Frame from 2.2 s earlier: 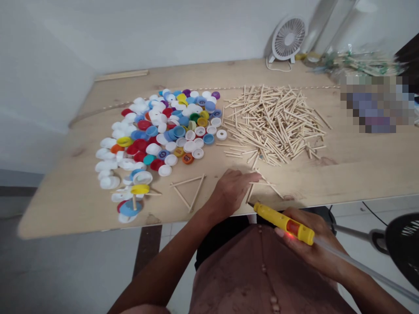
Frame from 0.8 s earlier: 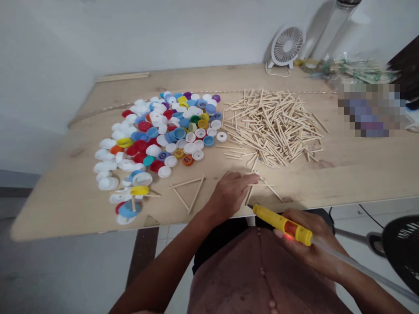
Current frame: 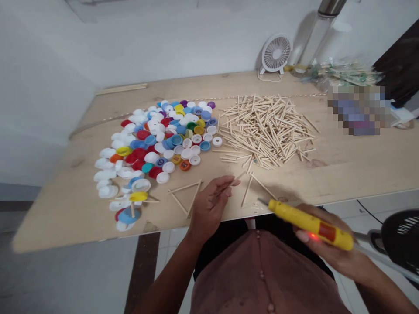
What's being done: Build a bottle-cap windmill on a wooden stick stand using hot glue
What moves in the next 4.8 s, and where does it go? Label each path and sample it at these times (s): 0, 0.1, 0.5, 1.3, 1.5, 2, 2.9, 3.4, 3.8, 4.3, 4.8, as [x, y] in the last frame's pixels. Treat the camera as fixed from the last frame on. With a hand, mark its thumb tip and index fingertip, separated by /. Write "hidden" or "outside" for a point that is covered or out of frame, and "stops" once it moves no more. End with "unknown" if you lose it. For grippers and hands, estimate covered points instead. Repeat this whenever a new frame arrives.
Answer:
yellow hot glue gun: [313, 226] [343, 210] [351, 166] [347, 170] stops
short wooden stick: [240, 177] [238, 180] [238, 189] [258, 212] [275, 221] [255, 210] [256, 202] [266, 201] stops
left hand: [231, 191]/[233, 180] [230, 196]/[232, 185] [231, 201]/[232, 194] [251, 216]/[260, 214] [266, 226]/[277, 225] [232, 214]/[237, 209] [239, 210]/[244, 210] [253, 207]/[258, 207] [261, 205]/[265, 207] [264, 201]/[265, 206] [263, 201]/[263, 207]
right hand: [298, 233]/[293, 224] [321, 215]/[318, 205] [354, 174]/[352, 164] [341, 202]/[333, 189] [291, 229]/[282, 223] [277, 207]/[269, 202] [272, 203]/[267, 198] [289, 206]/[286, 201] [280, 196]/[278, 195] [269, 188]/[274, 192] [268, 187]/[274, 191]

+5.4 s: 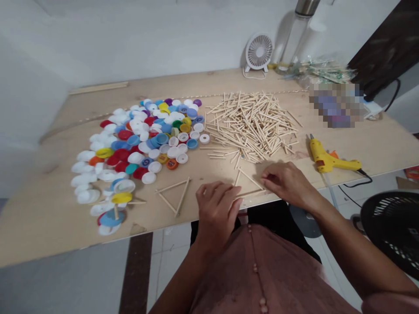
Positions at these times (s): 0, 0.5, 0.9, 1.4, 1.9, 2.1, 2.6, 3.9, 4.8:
short wooden stick: [251, 194] [248, 195] [248, 195] [249, 195] [249, 195] [249, 196] [249, 196] [248, 195] [242, 201]
left hand: [239, 197]/[241, 192] [227, 204]/[231, 202] [228, 203]/[231, 204] [229, 202]/[232, 204] [228, 202]/[231, 203] [228, 202]/[232, 203] [228, 203]/[232, 203] [229, 207]/[234, 198] [229, 204]/[235, 205]
right hand: [262, 180]/[265, 182] [273, 196]/[269, 192] [272, 196]/[269, 193] [272, 196]/[269, 192] [273, 198]/[268, 194] [273, 198]/[268, 194] [275, 200]/[268, 195] [276, 203]/[265, 195] [249, 201]/[245, 201]

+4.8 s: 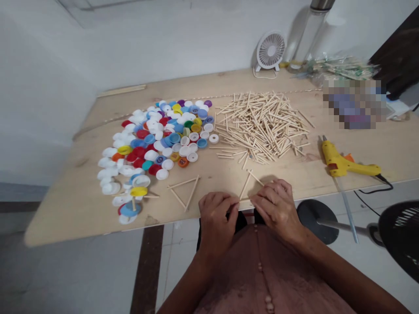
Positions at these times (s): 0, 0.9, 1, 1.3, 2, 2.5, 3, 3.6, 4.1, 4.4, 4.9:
wooden stick triangle frame: [252, 189] [252, 189] [252, 189] [252, 189] [247, 183] [234, 185] [221, 191] [228, 183] stops
left hand: [235, 204]/[240, 205] [225, 206]/[224, 211] [227, 208]/[225, 215] [232, 211]/[234, 216] [199, 215]/[203, 215] [139, 260]/[147, 262] [174, 215]/[187, 203] [191, 209]/[199, 202] [223, 202]/[233, 198] [228, 208]/[238, 203] [239, 212]/[249, 208]
right hand: [255, 201]/[251, 201] [253, 202]/[249, 202] [258, 201]/[253, 196] [265, 182]/[266, 185] [256, 189]/[259, 187] [242, 189]/[236, 185] [234, 195]/[226, 194] [242, 188]/[237, 187] [253, 150]/[253, 150] [257, 142]/[256, 146] [282, 150]/[279, 148]

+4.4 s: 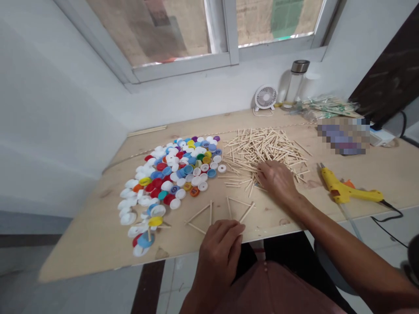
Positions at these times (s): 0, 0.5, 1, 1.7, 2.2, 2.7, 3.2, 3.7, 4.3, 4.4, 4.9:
short wooden stick: hidden [268, 175] [271, 198] [275, 197] [272, 205] [264, 209] [258, 214] [241, 190] [231, 170] [232, 171] [263, 200]
short wooden stick: hidden [269, 172] [273, 195] [277, 195] [273, 202] [265, 206] [260, 212] [242, 187] [235, 165] [236, 165] [274, 193]
short wooden stick: hidden [271, 170] [276, 194] [278, 193] [275, 198] [278, 201] [280, 204] [292, 206] [292, 207] [292, 208] [277, 186]
left hand: [237, 237]/[246, 231] [248, 241]/[257, 236] [268, 232]/[277, 226] [288, 228]/[293, 211] [279, 211]/[278, 203] [265, 201]/[269, 209] [261, 207]/[266, 216] [254, 191]/[252, 190] [244, 165]/[244, 166] [245, 165]/[245, 167] [271, 203]/[270, 212]
right hand: [260, 171]/[260, 174] [282, 178]/[279, 176] [290, 207]/[286, 204] [295, 207]/[291, 204] [290, 212]/[287, 209] [290, 213]/[287, 211] [296, 212]/[289, 207] [304, 209]/[303, 208] [303, 210]/[302, 209] [303, 210]/[301, 208] [285, 193]/[280, 191]

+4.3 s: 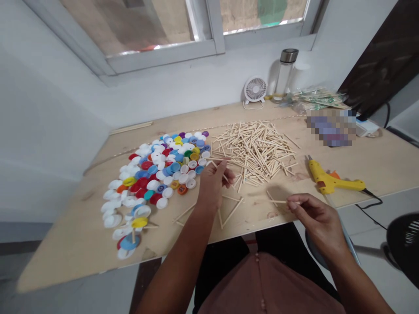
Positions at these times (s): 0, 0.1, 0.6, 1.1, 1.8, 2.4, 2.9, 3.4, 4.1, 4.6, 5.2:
yellow hot glue gun: [327, 181] [327, 181] [327, 181] [327, 181] [327, 181] [327, 181] [327, 181] [327, 181] [325, 178] [329, 181] [294, 213]
short wooden stick: [217, 167] [218, 167] [249, 196] [242, 214] [232, 242] [224, 229] [212, 222] [228, 228] hidden hidden [230, 219]
short wooden stick: [221, 161] [222, 161] [260, 189] [342, 164] [251, 157] hidden hidden hidden hidden hidden hidden
short wooden stick: [280, 201] [280, 202] [263, 181] [345, 154] [251, 153] hidden hidden hidden hidden hidden hidden
left hand: [230, 161]/[231, 162] [232, 161]/[232, 163] [257, 198]/[256, 208] unknown
right hand: [289, 203]/[289, 202] [289, 203]/[288, 202] [270, 188]/[266, 186] [353, 143]/[357, 150] [248, 158]/[250, 160] [253, 197]/[253, 202] [241, 212]/[240, 218] [228, 216]/[229, 223] [343, 186]/[332, 172] [342, 188]/[333, 174] [284, 224]/[280, 218]

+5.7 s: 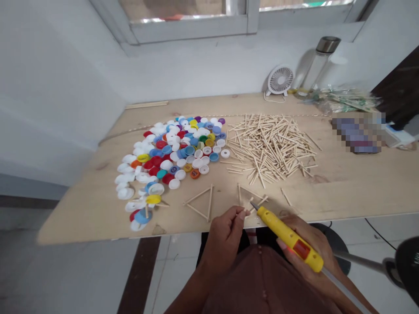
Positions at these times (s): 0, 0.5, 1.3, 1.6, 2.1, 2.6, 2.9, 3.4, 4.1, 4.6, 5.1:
yellow hot glue gun: [291, 239] [290, 238] [291, 237] [292, 236] [291, 237] [290, 238] [291, 237] [303, 227] [302, 201] [302, 193] [305, 193]
short wooden stick: [248, 211] [247, 207] [248, 205] [247, 206] [247, 206] [247, 206] [246, 206] [236, 203] [250, 211] stops
left hand: [245, 213]/[250, 219] [245, 213]/[250, 221] [246, 213]/[250, 222] [246, 213]/[250, 222] [245, 214]/[250, 221] [245, 214]/[250, 220] [245, 214]/[250, 216] [235, 210]/[239, 207] [243, 217]/[249, 214] [241, 217]/[247, 215] [240, 218]/[246, 217]
right hand: [281, 243]/[277, 234] [280, 242]/[283, 244] [283, 238]/[286, 241] [283, 238]/[287, 242] [283, 237]/[287, 242] [282, 239]/[286, 242] [283, 238]/[286, 243] [287, 229]/[294, 235] [283, 205]/[278, 195] [285, 198]/[281, 194] [289, 197]/[285, 196]

